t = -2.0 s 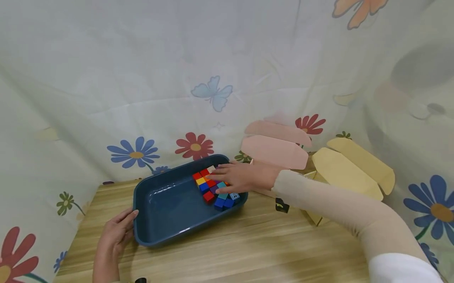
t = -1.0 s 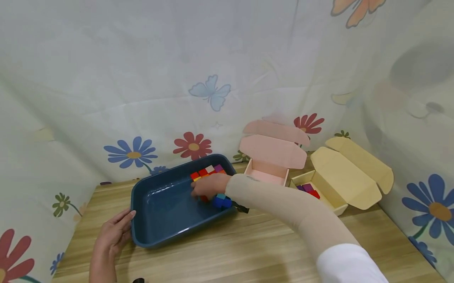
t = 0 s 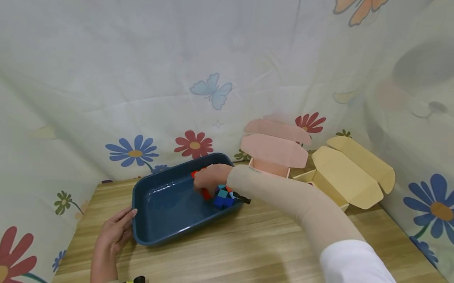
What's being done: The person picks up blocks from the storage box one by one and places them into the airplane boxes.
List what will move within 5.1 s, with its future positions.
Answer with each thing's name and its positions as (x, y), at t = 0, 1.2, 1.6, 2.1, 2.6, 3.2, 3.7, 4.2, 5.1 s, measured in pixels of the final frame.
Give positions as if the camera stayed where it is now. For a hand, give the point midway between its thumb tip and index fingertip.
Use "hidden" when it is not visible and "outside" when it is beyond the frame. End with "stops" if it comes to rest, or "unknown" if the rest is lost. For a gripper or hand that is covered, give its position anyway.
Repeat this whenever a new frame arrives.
red cube block: (206, 194) (276, 174) (303, 180) (317, 201) (313, 202) stops
right hand: (205, 195) (268, 177) (295, 184) (309, 201) (302, 201) (301, 200) (289, 175) (260, 172) (207, 183)

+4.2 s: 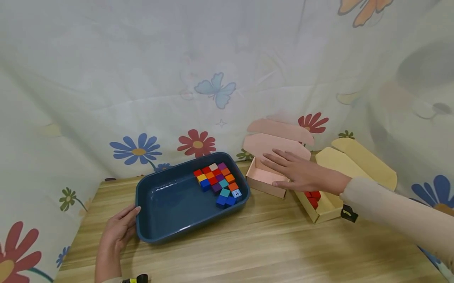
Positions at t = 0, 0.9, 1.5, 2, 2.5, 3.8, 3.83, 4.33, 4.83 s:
blue cube block: (205, 185) (205, 185) (205, 185) (203, 186) (203, 184) (234, 168) (236, 168) (263, 171) (279, 172)
right hand: (263, 172) (209, 181) (196, 183) (198, 186) (199, 185) (232, 170) (235, 169) (264, 163) (274, 174)

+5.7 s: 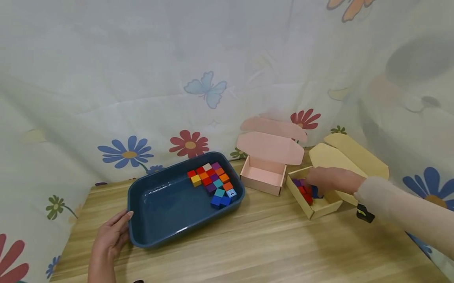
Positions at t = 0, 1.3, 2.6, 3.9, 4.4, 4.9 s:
blue cube block: (316, 192) (312, 200) hidden (313, 197) stops
right hand: (309, 192) (290, 189) (210, 170) (188, 182) stops

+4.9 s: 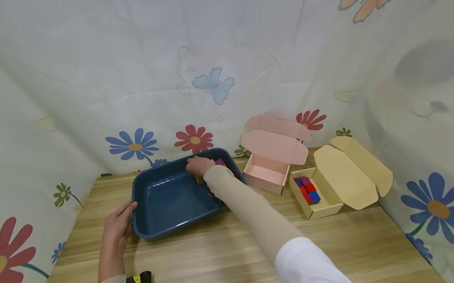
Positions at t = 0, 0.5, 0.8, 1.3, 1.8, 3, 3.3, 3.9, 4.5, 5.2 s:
yellow cube block: (199, 179) (199, 178) (199, 176) (200, 171) (244, 168) (302, 182) (306, 189) (312, 201) stops
right hand: (192, 178) (195, 175) (194, 176) (199, 173) (244, 166) (296, 182) unknown

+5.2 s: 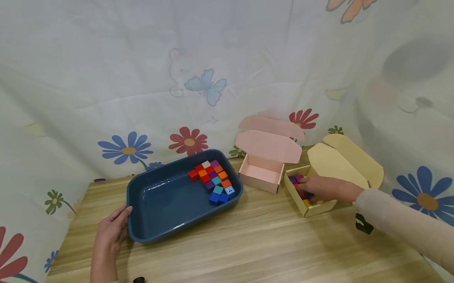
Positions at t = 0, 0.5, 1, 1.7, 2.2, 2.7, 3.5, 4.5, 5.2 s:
red cube block: (193, 175) (193, 175) (193, 175) (193, 175) (192, 176) (189, 164) (235, 161) (295, 184) (316, 195)
right hand: (298, 197) (269, 171) (216, 171) (186, 179) (188, 178) (186, 168) (230, 163) (287, 185) (308, 197)

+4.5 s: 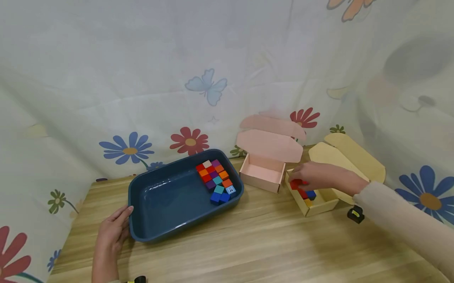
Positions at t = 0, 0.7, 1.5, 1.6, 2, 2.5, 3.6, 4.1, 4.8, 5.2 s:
red cube block: (296, 184) (317, 195) (315, 199) stops
blue cube block: (215, 197) (215, 197) (215, 197) (215, 197) (215, 197) (215, 197) hidden hidden (220, 183) (246, 170)
right hand: (289, 185) (309, 197) (306, 199) (305, 199) (300, 191) (249, 181) (213, 201) (215, 198) (217, 186) (240, 174)

